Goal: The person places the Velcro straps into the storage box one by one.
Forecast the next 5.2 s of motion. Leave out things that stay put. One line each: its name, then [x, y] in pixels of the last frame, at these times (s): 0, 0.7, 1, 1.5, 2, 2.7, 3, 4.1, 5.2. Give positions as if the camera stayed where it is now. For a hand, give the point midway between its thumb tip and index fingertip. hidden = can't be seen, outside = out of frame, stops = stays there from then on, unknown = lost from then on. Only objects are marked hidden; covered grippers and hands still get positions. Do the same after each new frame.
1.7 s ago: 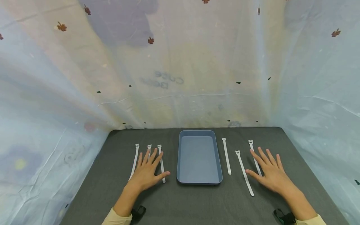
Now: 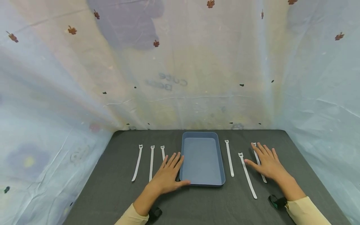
white Velcro strap: [259, 161] [259, 161] [259, 161] [259, 163] [259, 161] [259, 160] [258, 159] [239, 152] [204, 156]
right hand: [248, 153] [249, 150] [252, 148] [254, 150] [255, 151] [253, 147] [252, 144] [237, 136] [203, 141]

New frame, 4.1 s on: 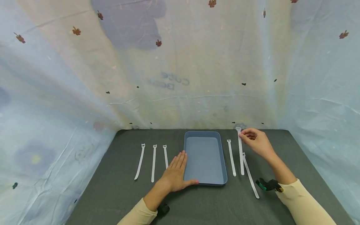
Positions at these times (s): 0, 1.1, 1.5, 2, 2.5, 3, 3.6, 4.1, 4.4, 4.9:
white Velcro strap: [241, 151] [206, 155] [200, 154] [196, 154] [191, 156] [189, 156] stops
right hand: [239, 136] [205, 141] [198, 140] [193, 141] [191, 143] [188, 144] [188, 146] [189, 146] [192, 147] [197, 146]

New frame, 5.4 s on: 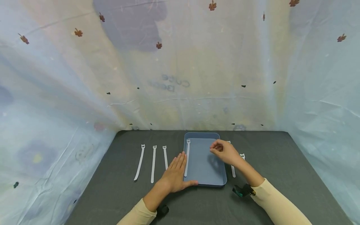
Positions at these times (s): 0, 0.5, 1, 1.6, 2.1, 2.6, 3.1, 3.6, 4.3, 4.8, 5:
white Velcro strap: [249, 176] [249, 176] [249, 176] [249, 176] [249, 177] [250, 177] [250, 177] [250, 177] [248, 174] [247, 170] [246, 168]
right hand: [208, 150] [222, 152] [237, 157] [244, 159] [244, 159] [243, 160] [243, 161] [243, 162] [243, 159] [241, 154] [240, 151]

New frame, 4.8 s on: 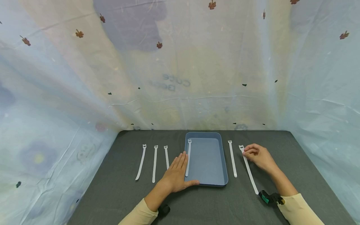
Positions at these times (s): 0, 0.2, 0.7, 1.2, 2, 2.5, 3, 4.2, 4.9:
white Velcro strap: [249, 170] [247, 168] [245, 165] [239, 159] [225, 154] [216, 155] [208, 156] [198, 159] [195, 160]
right hand: [242, 153] [241, 151] [238, 148] [235, 143] [226, 138] [216, 140] [208, 142] [197, 144] [194, 147]

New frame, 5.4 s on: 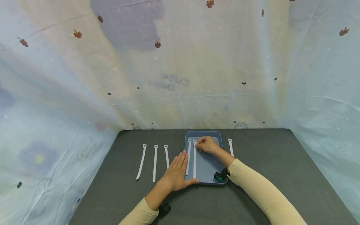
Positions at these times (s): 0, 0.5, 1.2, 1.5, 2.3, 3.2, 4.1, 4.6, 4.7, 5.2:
right hand: [194, 147] [193, 147] [194, 148] [194, 147] [194, 147] [197, 144] [213, 137] [223, 136] [225, 136] [229, 139]

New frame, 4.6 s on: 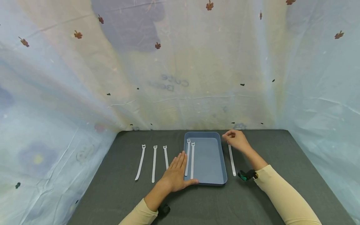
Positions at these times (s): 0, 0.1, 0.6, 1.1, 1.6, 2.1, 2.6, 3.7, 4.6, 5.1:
right hand: [222, 137] [224, 137] [228, 139] [230, 143] [229, 144] [229, 144] [228, 145] [228, 146] [228, 142] [226, 141]

